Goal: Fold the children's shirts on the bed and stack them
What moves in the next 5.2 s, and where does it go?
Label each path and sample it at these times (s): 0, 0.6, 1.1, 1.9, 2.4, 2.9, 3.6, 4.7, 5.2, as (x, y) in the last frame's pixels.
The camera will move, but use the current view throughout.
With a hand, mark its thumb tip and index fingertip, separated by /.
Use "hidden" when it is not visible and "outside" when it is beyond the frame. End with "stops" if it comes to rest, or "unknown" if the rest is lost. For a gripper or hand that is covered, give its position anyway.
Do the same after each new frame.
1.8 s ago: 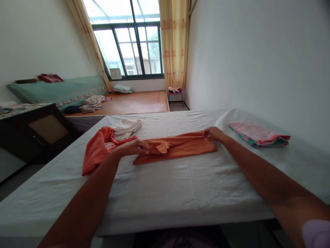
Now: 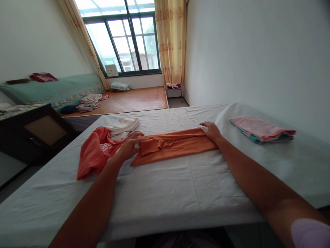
rust-orange shirt: (174, 145) (174, 146) (177, 146) (183, 144) (205, 142) (187, 140) (189, 141) hidden (269, 131)
left hand: (141, 146)/(147, 142) (137, 140)/(135, 149) (148, 150)/(140, 148) (154, 132)/(152, 125) (195, 127)/(191, 124) (181, 149)/(178, 138) (179, 148)/(176, 138) (177, 149)/(177, 142) (141, 145)/(141, 144)
right hand: (201, 128)/(198, 126) (205, 133)/(197, 133) (211, 133)/(206, 135) (212, 130)/(206, 131) (211, 129)/(206, 129) (185, 141)/(183, 134) (192, 135)/(193, 126) unknown

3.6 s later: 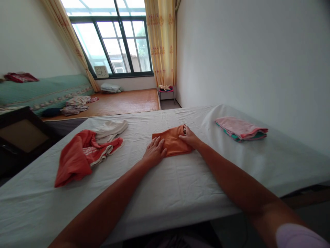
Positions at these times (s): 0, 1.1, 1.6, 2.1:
rust-orange shirt: (173, 141) hidden (240, 130) (240, 130)
left hand: (166, 149)/(164, 140) (164, 150)/(165, 143) (127, 148)/(128, 147) unknown

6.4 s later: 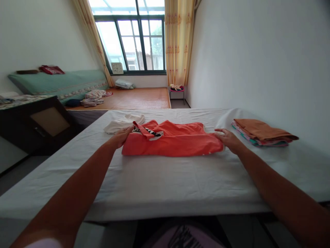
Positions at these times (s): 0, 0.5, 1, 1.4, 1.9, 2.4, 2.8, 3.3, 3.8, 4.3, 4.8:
coral-red printed shirt: (173, 140) (172, 140) (172, 147) (175, 149) (173, 141) (175, 143) (174, 143) (175, 145) stops
right hand: (214, 134)/(214, 131) (213, 139)/(210, 133) (205, 141)/(200, 138) (198, 125)/(199, 120) (195, 120)/(196, 120) (197, 123)/(200, 122) (205, 127)/(205, 126) (213, 131)/(207, 130) (206, 130)/(205, 128) (205, 129)/(207, 127) (191, 141)/(189, 134)

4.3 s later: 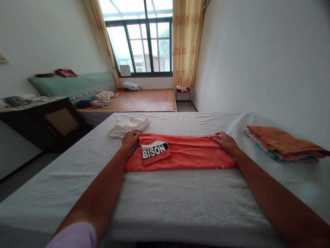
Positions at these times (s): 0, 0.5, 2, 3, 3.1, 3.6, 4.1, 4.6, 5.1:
coral-red printed shirt: (180, 152) (179, 153) (182, 155) (182, 155) (182, 155) (182, 155) (179, 153) (167, 153) (165, 154)
left hand: (138, 133)/(138, 131) (165, 147)/(164, 141) (162, 147)/(163, 141) (163, 144)/(164, 141) (163, 144)/(164, 141) (162, 145)/(163, 142) (162, 145)/(164, 143) (162, 145)/(164, 143) (152, 140)/(154, 139)
right hand: (214, 137)/(216, 134) (198, 149)/(196, 141) (209, 144)/(206, 139) (211, 148)/(206, 142) (211, 148)/(206, 142) (217, 142)/(214, 139) (216, 145)/(222, 147) (180, 141)/(182, 136) (177, 148)/(173, 144)

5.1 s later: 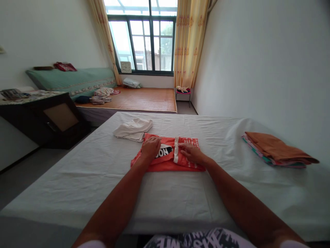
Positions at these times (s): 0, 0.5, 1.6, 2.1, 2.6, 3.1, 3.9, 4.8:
coral-red printed shirt: (169, 154) (171, 154) (187, 154) (185, 153) (187, 152) (186, 154) (186, 154) (198, 150)
left hand: (159, 142)/(160, 141) (153, 148)/(146, 152) (183, 154)/(182, 144) (172, 143)/(175, 139) (174, 144)/(176, 141) (174, 146)/(175, 142) stops
right hand: (182, 150)/(178, 146) (202, 143)/(199, 143) (186, 151)/(184, 143) (185, 158)/(178, 149) (180, 162)/(174, 158) (186, 152)/(182, 143) (194, 145)/(199, 136) (204, 146)/(207, 140)

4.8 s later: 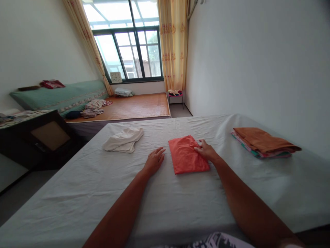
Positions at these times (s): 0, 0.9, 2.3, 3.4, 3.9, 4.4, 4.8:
coral-red printed shirt: (188, 154) (264, 133) (267, 143) stops
white T-shirt: (124, 139) (124, 139) (148, 133) (147, 154) (171, 136) (172, 148) (170, 153)
left hand: (163, 155)/(166, 150) (164, 156)/(167, 152) (122, 81)/(122, 83) (79, 97)/(77, 97) unknown
right hand: (194, 149)/(198, 142) (273, 125)/(274, 122) (176, 154)/(176, 141) (190, 149)/(185, 145) (258, 76)/(257, 71) (202, 122)/(200, 116) (214, 157)/(202, 153)

